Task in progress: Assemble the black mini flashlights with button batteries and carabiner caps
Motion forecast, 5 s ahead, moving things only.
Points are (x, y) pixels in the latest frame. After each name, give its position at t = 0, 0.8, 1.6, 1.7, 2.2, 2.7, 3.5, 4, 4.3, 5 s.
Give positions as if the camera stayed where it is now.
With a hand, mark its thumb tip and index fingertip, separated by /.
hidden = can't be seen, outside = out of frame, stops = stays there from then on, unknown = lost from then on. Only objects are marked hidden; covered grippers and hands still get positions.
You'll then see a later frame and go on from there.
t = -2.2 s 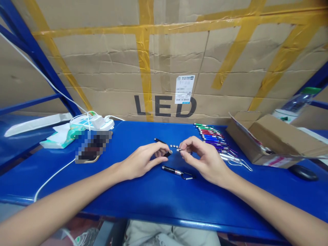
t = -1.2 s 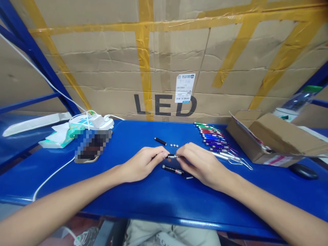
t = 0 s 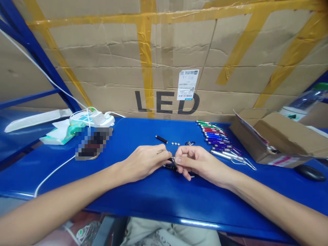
black mini flashlight: (169, 160) (160, 146) (160, 148) (161, 148) (161, 151) (164, 155) (161, 148) (168, 152) (174, 156) (173, 154)
silver flashlight end cap: (173, 160) (169, 145) (170, 147) (170, 147) (171, 152) (173, 158) (171, 150) (175, 155) hidden hidden
black carabiner clip: (190, 143) (186, 151) (182, 144) (181, 144) (176, 150) (176, 155) (177, 151) hidden hidden hidden
left hand: (170, 160)/(168, 161) (166, 146)/(167, 147) (168, 150)/(168, 148) (168, 150)/(168, 148) (170, 156)/(169, 151) (173, 162)/(172, 157) (169, 152)/(167, 147) (168, 155)/(177, 152) (169, 155)/(170, 150) (156, 129)/(158, 131)
right hand: (173, 162)/(179, 164) (187, 152)/(188, 152) (183, 144)/(181, 143) (181, 146)/(178, 142) (174, 155)/(174, 159) (176, 156)/(172, 162) (175, 156)/(173, 157) (179, 152)/(176, 150) (179, 156)/(180, 157) (179, 158)/(171, 154)

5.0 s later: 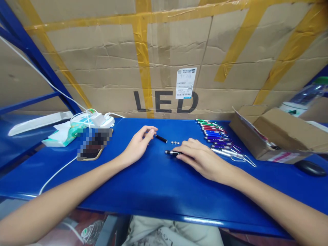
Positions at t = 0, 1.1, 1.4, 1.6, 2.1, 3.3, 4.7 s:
black mini flashlight: (172, 153) (173, 150) (171, 152) (175, 159) (176, 167) stops
black mini flashlight: (161, 139) (161, 139) (161, 139) (161, 139) (161, 142) (165, 147) (163, 147)
silver flashlight end cap: hidden (181, 151) (178, 151) (181, 159) (186, 163) stops
black carabiner clip: hidden (184, 144) (182, 146) (183, 154) (188, 159) stops
left hand: (155, 129)/(157, 131) (163, 146)/(169, 141) (165, 152)/(171, 152) (168, 159)/(171, 159) (160, 144)/(164, 140) (167, 151)/(169, 148) (165, 149)/(170, 147)
right hand: (178, 156)/(170, 153) (189, 141)/(185, 141) (192, 144)/(184, 141) (189, 144)/(187, 145) (188, 145)/(186, 147) (180, 146)/(178, 149) (179, 147)/(176, 146)

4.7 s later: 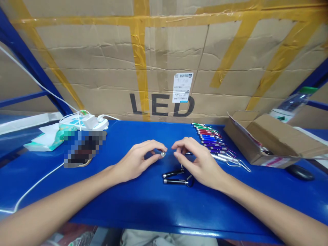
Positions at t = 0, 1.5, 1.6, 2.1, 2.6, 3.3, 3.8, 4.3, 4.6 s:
black mini flashlight: (172, 174) (172, 162) (172, 163) (171, 163) (174, 165) stops
black mini flashlight: (159, 152) (159, 145) (159, 145) (160, 144) (160, 148) (162, 150) (156, 149) stops
silver button battery: hidden (160, 141) (160, 140) (160, 140) (162, 146) (162, 152) (161, 156) stops
left hand: (161, 155)/(167, 152) (161, 149)/(161, 143) (161, 149)/(161, 143) (161, 149)/(161, 143) (162, 151)/(162, 148) (160, 152)/(168, 149) (157, 152)/(165, 152) (155, 150)/(163, 151) (156, 151)/(162, 148)
right hand: (176, 152)/(172, 151) (175, 165)/(178, 168) (175, 165)/(179, 168) (174, 167)/(177, 167) (182, 148)/(178, 144) (181, 150)/(181, 154) (179, 151)/(178, 153) (177, 152)/(175, 155) (176, 155)/(173, 156)

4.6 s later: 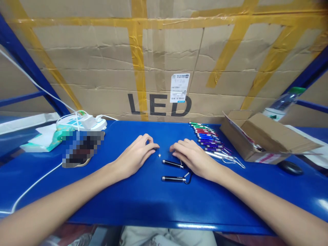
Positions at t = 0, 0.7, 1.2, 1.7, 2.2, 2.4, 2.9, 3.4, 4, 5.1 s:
black mini flashlight: (153, 147) (156, 151) (158, 152) (160, 156) (161, 157) (161, 154) (161, 153) (161, 154) (160, 150) (158, 148)
silver button battery: (159, 155) (160, 151) (162, 152) (163, 153) (164, 154) (164, 154) (167, 152) (166, 152) (164, 150) (163, 148)
left hand: (155, 150)/(160, 147) (162, 155)/(162, 151) (160, 156)/(164, 153) (163, 160)/(169, 155) (163, 157)/(170, 154) (162, 156)/(169, 153) (163, 157)/(168, 152) (162, 158)/(167, 151) (161, 154)/(167, 149) (160, 152)/(165, 148)
right hand: (173, 153)/(170, 154) (170, 157)/(168, 159) (171, 157)/(172, 160) (171, 156)/(169, 159) (171, 159)/(168, 164) (174, 157)/(169, 157) (175, 154)/(168, 153) (175, 158)/(167, 157) (182, 143)/(175, 142) (177, 147)/(177, 150)

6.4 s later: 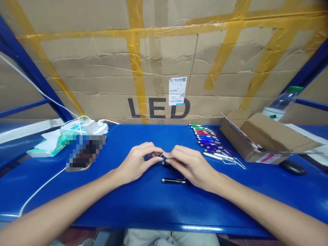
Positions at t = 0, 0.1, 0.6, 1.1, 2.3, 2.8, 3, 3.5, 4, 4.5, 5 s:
black mini flashlight: (157, 154) (156, 154) (156, 150) (160, 155) (160, 163) (163, 162) (162, 162) (158, 157) (154, 161) (159, 166) (158, 169)
silver flashlight end cap: hidden hidden hidden (170, 153) (165, 164) (168, 163) (168, 163) (166, 157) (166, 161) (166, 165) (168, 170)
left hand: (162, 157)/(165, 154) (162, 156)/(164, 152) (159, 154)/(162, 149) (161, 158)/(166, 154) (163, 166)/(162, 165) (163, 164)/(161, 169) (163, 162)/(163, 168) (163, 160)/(163, 158) (167, 160)/(162, 165) (165, 168)/(161, 170) (162, 171)/(162, 175)
right hand: (169, 161)/(170, 166) (168, 162)/(169, 166) (180, 156)/(181, 158) (174, 154)/(171, 155) (167, 164)/(172, 158) (168, 166)/(172, 157) (167, 164)/(173, 158) (167, 157)/(170, 157) (173, 169)/(162, 169) (166, 167)/(173, 155) (168, 173)/(172, 157)

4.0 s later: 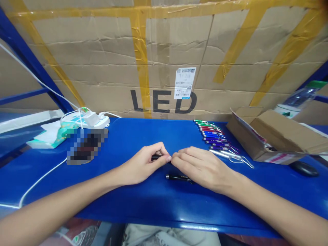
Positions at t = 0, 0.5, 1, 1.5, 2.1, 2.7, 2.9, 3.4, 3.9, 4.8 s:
black mini flashlight: (158, 157) (164, 162) (162, 166) (172, 164) (167, 156) (160, 156) (166, 158) (158, 146) (155, 143) (158, 150)
silver flashlight end cap: (171, 158) (171, 162) (175, 168) (177, 165) (173, 156) (171, 156) (171, 158) (167, 146) (163, 141) (166, 150)
left hand: (172, 157)/(166, 162) (170, 165)/(166, 167) (167, 167)/(166, 171) (167, 165)/(167, 169) (169, 157)/(166, 159) (167, 157)/(165, 160) (166, 161)/(166, 165) (164, 147)/(165, 146) (162, 142)/(164, 142) (163, 151)/(164, 146)
right hand: (179, 166)/(167, 166) (172, 164)/(179, 152) (175, 171)/(178, 154) (177, 167)/(181, 152) (173, 155)/(179, 154) (171, 154)/(173, 158) (169, 159)/(173, 159) (180, 142)/(180, 140) (181, 156)/(185, 156) (186, 138)/(190, 143)

